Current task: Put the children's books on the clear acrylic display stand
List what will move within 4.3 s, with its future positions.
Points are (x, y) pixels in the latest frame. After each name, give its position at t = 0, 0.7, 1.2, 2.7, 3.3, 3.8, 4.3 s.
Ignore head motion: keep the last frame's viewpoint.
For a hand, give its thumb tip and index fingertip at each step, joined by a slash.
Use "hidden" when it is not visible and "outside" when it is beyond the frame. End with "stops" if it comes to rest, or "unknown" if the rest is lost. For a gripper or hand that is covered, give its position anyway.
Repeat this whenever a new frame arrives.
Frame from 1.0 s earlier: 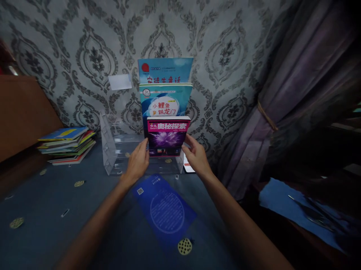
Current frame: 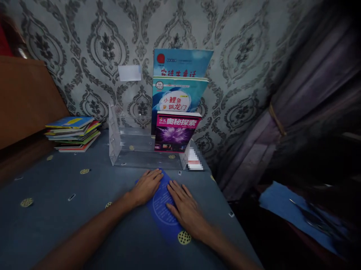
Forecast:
dark blue booklet: (165, 204) (166, 202) (164, 203) (158, 164) (163, 156) (158, 164) (141, 174)
left hand: (159, 182)/(164, 177) (160, 184)/(166, 178) (161, 184)/(166, 178) (149, 165)/(151, 164) (151, 159)/(152, 155) (140, 166)/(143, 169) (135, 180)/(139, 185)
right hand: (167, 203)/(164, 186) (183, 248)/(163, 219) (172, 227)/(163, 216) (172, 175)/(171, 178) (176, 169)/(174, 170) (173, 176)/(169, 178) (171, 179)/(166, 178)

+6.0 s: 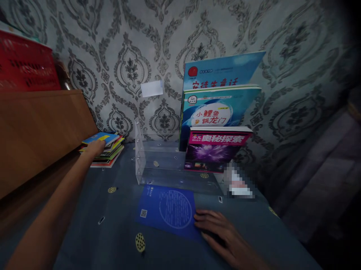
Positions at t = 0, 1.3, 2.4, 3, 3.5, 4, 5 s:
dark blue booklet: (168, 209) (169, 210) (165, 210) (160, 219) (131, 206) (122, 202) (122, 201)
light blue book with yellow patch: (102, 140) (96, 153) (94, 205) (82, 234) outside outside outside
left hand: (106, 146)/(104, 146) (96, 167)/(100, 157) (101, 180)/(100, 174) (98, 195)/(101, 188) (84, 220)/(89, 208) (92, 253)/(94, 238) (161, 219)/(165, 214)
right hand: (203, 235)/(193, 224) (204, 235)/(194, 226) (191, 249)/(180, 222) (188, 266)/(175, 235) (146, 245)/(142, 221) (142, 221)/(134, 213) (205, 218)/(198, 215)

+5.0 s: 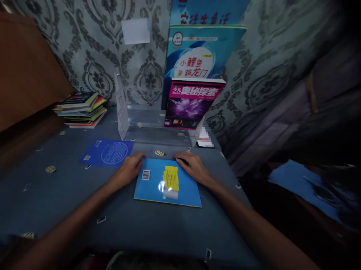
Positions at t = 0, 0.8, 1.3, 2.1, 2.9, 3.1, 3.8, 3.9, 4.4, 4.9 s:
left hand: (142, 161)/(146, 158) (151, 170)/(160, 165) (152, 169)/(157, 164) (147, 183)/(157, 172) (155, 166)/(159, 160) (154, 167)/(159, 161) (156, 167)/(159, 161) (155, 167)/(158, 160) (157, 158)/(159, 153) (156, 159)/(156, 154)
right hand: (176, 158)/(172, 158) (162, 179)/(157, 166) (162, 180)/(159, 166) (173, 180)/(170, 168) (157, 167)/(151, 155) (155, 165)/(151, 153) (175, 162)/(168, 153) (176, 162)/(169, 154) (176, 158)/(168, 150) (179, 159)/(177, 153)

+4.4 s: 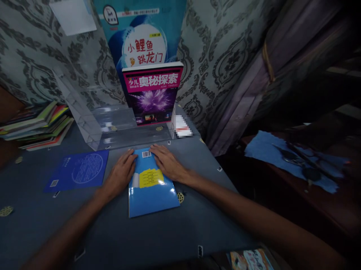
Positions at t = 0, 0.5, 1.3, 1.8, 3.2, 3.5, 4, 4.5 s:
light blue book with yellow patch: (151, 181) (152, 182) (149, 175) (148, 173) (148, 173) (148, 173) (139, 184) (139, 181)
left hand: (135, 163)/(138, 157) (133, 165)/(134, 159) (155, 167)/(159, 157) (165, 184)/(171, 174) (138, 177)/(137, 165) (139, 178)/(140, 166) (160, 176)/(156, 171) (167, 172)/(161, 171)
right hand: (155, 158)/(146, 151) (158, 159)/(155, 153) (164, 148)/(156, 145) (163, 151)/(155, 147) (158, 155)/(152, 150) (160, 147)/(153, 143) (166, 145)/(163, 154) (170, 147)/(167, 155)

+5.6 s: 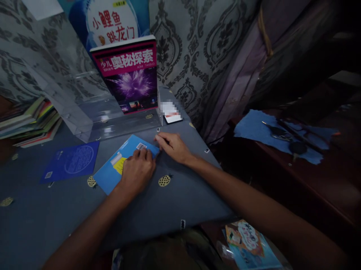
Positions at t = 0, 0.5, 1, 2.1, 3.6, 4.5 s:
light blue book with yellow patch: (126, 167) (130, 169) (135, 159) (132, 155) (134, 156) (131, 157)
left hand: (152, 157)/(149, 156) (128, 153)/(127, 149) (124, 150)/(123, 149) (148, 177)/(149, 163) (123, 155)/(126, 149) (117, 152)/(119, 144)
right hand: (155, 137)/(156, 146) (152, 142)/(152, 149) (145, 133)/(140, 135) (151, 152)/(143, 152) (147, 180)/(141, 160) (147, 183)/(140, 161)

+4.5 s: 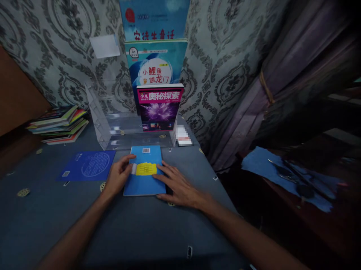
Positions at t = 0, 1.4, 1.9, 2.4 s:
light blue book with yellow patch: (145, 170) (144, 149) (144, 136) (143, 133)
left hand: (134, 163)/(136, 156) (128, 153)/(130, 149) (122, 124)/(134, 126) (128, 123)/(135, 126)
right hand: (156, 199)/(152, 176) (158, 148)/(154, 148) (158, 128)/(154, 133) (155, 127)/(152, 129)

